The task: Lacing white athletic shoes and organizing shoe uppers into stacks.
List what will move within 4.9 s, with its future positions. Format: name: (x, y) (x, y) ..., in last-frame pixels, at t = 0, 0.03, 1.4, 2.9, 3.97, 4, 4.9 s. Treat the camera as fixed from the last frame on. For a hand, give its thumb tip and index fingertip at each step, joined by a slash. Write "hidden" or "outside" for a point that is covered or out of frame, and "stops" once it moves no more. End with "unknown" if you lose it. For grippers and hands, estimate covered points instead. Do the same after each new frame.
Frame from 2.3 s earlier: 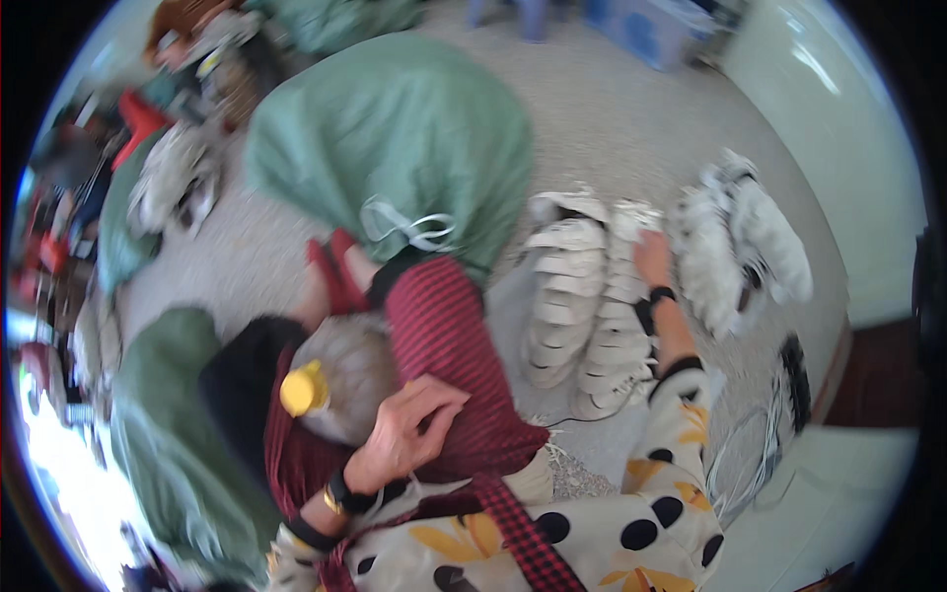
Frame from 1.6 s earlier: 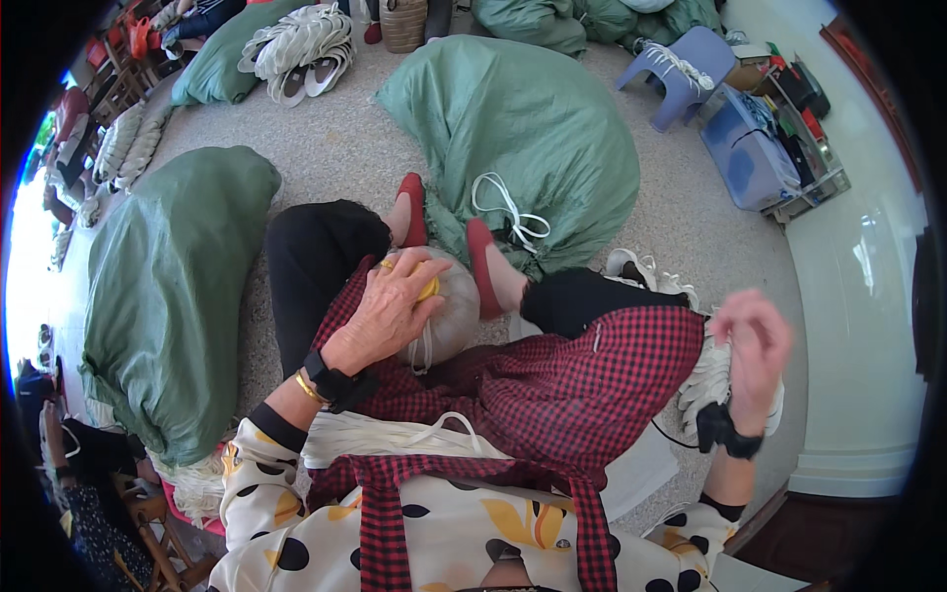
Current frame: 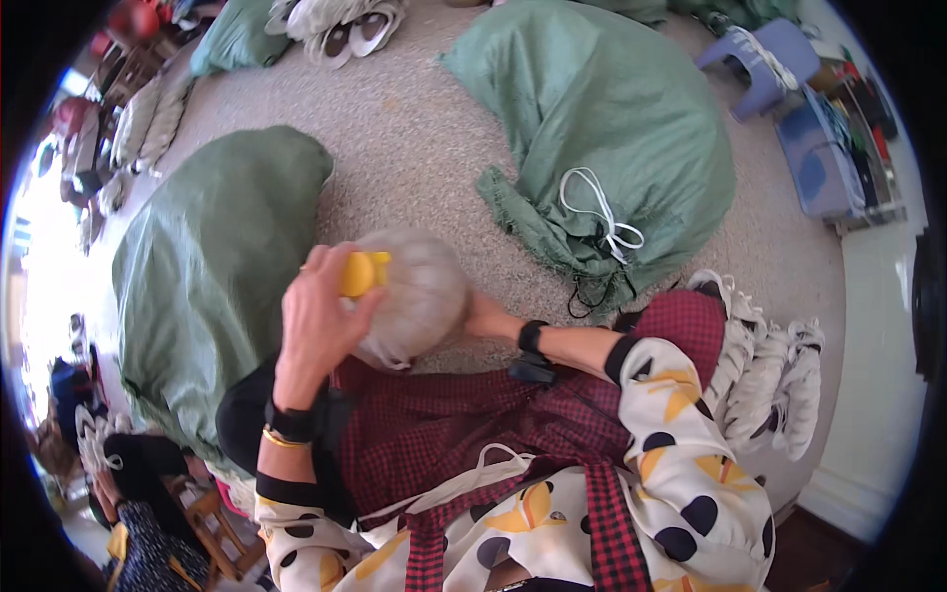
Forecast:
translucent plastic jug with yellow cap: (402, 293) (401, 285) (296, 235) stops
stack of white shoe uppers: (725, 340) (725, 340) (725, 340) (725, 340) (727, 334) (729, 332) (764, 346)
left hand: (375, 289)/(355, 252) (366, 278)/(349, 240) (461, 60)/(479, 74) (715, 312)/(722, 279) (688, 301)/(688, 270) (689, 301)/(689, 270) (617, 187)/(638, 194)
right hand: (452, 329)/(447, 306) (446, 322)/(442, 301) (776, 477)/(763, 464) (625, 405)/(617, 404) (625, 383)/(622, 383) (626, 382)/(624, 382) (696, 337)/(697, 312)

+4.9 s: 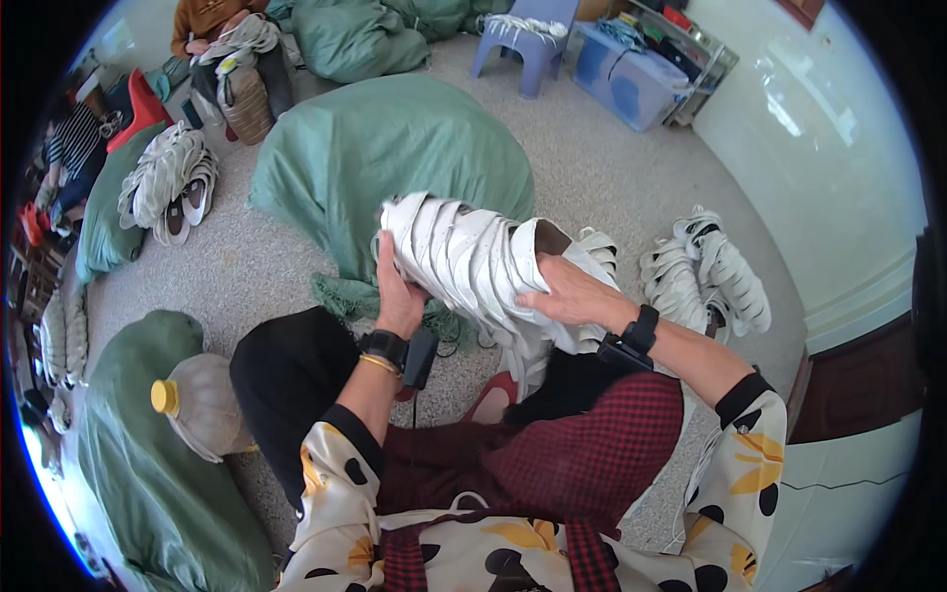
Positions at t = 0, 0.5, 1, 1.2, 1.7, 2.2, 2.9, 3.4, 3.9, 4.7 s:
stack of white shoe uppers: (485, 269) (418, 360) (458, 370) (457, 372) (450, 378) (513, 353) (513, 353) (513, 353) (513, 353) (438, 371)
single laced white shoe upper: (630, 393) (630, 393) (630, 393) (630, 393) (630, 393) (630, 393) (630, 393) (630, 393) (616, 379) (721, 288)
thin white sheet: (659, 377) (659, 377) (659, 377) (659, 377) (659, 377) (659, 377) (663, 376) (653, 368) (640, 377) (640, 377)
left hand: (379, 230)/(413, 221) (353, 318)/(371, 316) (396, 336)/(380, 318) (390, 342)/(387, 321) (377, 338)/(374, 323) (524, 247)/(524, 253) (579, 346)/(578, 350) (587, 385)/(591, 361) (598, 396)/(605, 359) (494, 400)/(486, 400)
right hand: (520, 303)/(514, 282) (438, 372)/(430, 359) (480, 389)/(477, 386) (485, 402)/(491, 400) (481, 404)/(490, 399) (665, 411)/(657, 417) (637, 409)/(631, 416) (618, 401)/(628, 399) (629, 393)/(616, 394) (707, 318)/(716, 322)

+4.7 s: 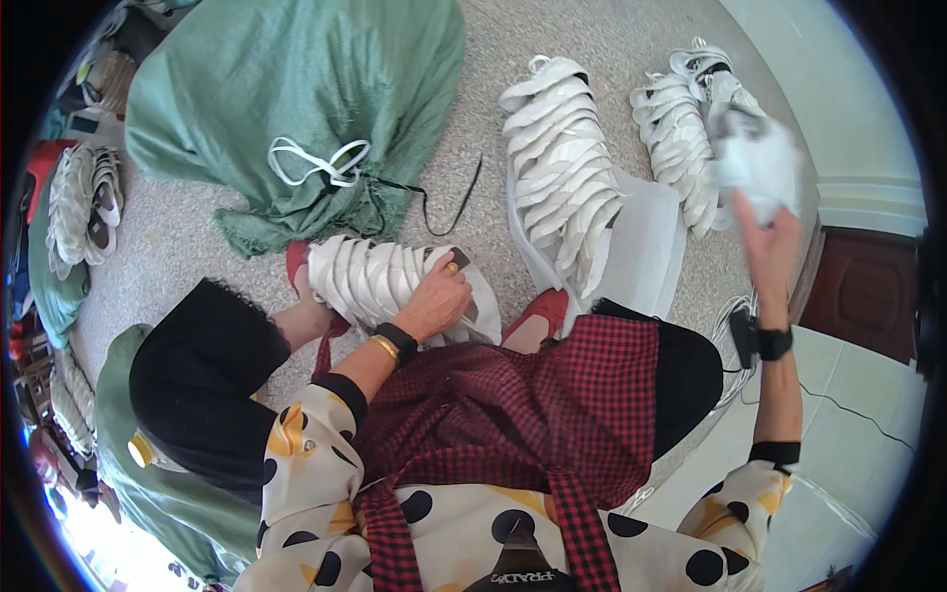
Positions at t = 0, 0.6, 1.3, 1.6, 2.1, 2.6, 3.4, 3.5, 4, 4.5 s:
stack of white shoe uppers: (388, 286) (377, 281) (413, 292) (410, 302) stops
stack of white shoe uppers: (562, 170) (562, 170) (562, 170) (562, 158) (562, 162) (541, 155) (430, 201) (424, 205) (421, 207) (428, 193)
single laced white shoe upper: (758, 163) (482, 290) (507, 300) (507, 300) (507, 300) (507, 300) hidden hidden hidden hidden
white shoelace: (318, 161) (318, 161) (318, 161) (318, 161) (318, 161) (318, 161) (318, 161) (318, 161) (287, 158) (115, 191)
left hand: (467, 297)/(457, 299) (441, 284)/(450, 248) (458, 257)/(455, 246) (526, 76)/(515, 77) (573, 91)/(553, 70) (485, 78)/(480, 74) (322, 162)/(341, 183) (308, 192)/(325, 210) (310, 177)/(313, 168) unknown
right hand: (737, 201)/(747, 205) (445, 298)/(449, 300) (565, 255)/(586, 273) (608, 203)/(581, 219) (600, 191)/(575, 198) (568, 221)/(554, 216) (462, 266)/(457, 233) (457, 273)/(452, 242) (458, 270)/(458, 248) (469, 243)/(480, 224)

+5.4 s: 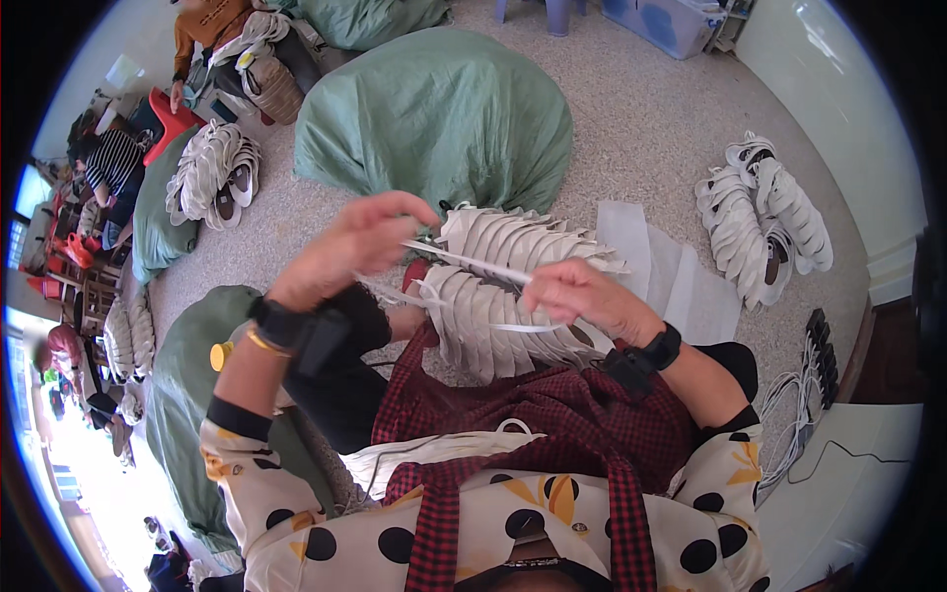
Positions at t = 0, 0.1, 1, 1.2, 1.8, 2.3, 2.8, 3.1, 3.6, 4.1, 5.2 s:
stack of white shoe uppers: (525, 246) (525, 246) (525, 246) (525, 246) (527, 244) (516, 239) (524, 247) (528, 243) (518, 247) (528, 255) (540, 263)
white shoelace: (473, 266) (414, 239) (310, 114) (295, 226) (380, 230) (363, 239) (378, 244) (378, 244) (373, 245) (377, 246) (383, 254)
left hand: (414, 222)/(426, 240) (355, 228)/(361, 246) (30, 237)/(53, 183) (135, 141)/(139, 120) (440, 238)/(444, 227) (433, 226)/(441, 220) (451, 249)/(436, 247) (452, 250)/(450, 229) (434, 227)/(430, 231) (453, 248)/(456, 248) (457, 255)/(454, 256)
right hand: (534, 284)/(526, 301) (562, 233)/(556, 258) (459, 115)/(463, 110) (524, 230)/(532, 237) (506, 261)/(508, 246) (511, 262)/(510, 244) (495, 270)/(494, 257) (496, 267)/(496, 255) (496, 257)/(490, 258) (496, 267)/(485, 266) (493, 272)/(492, 260)

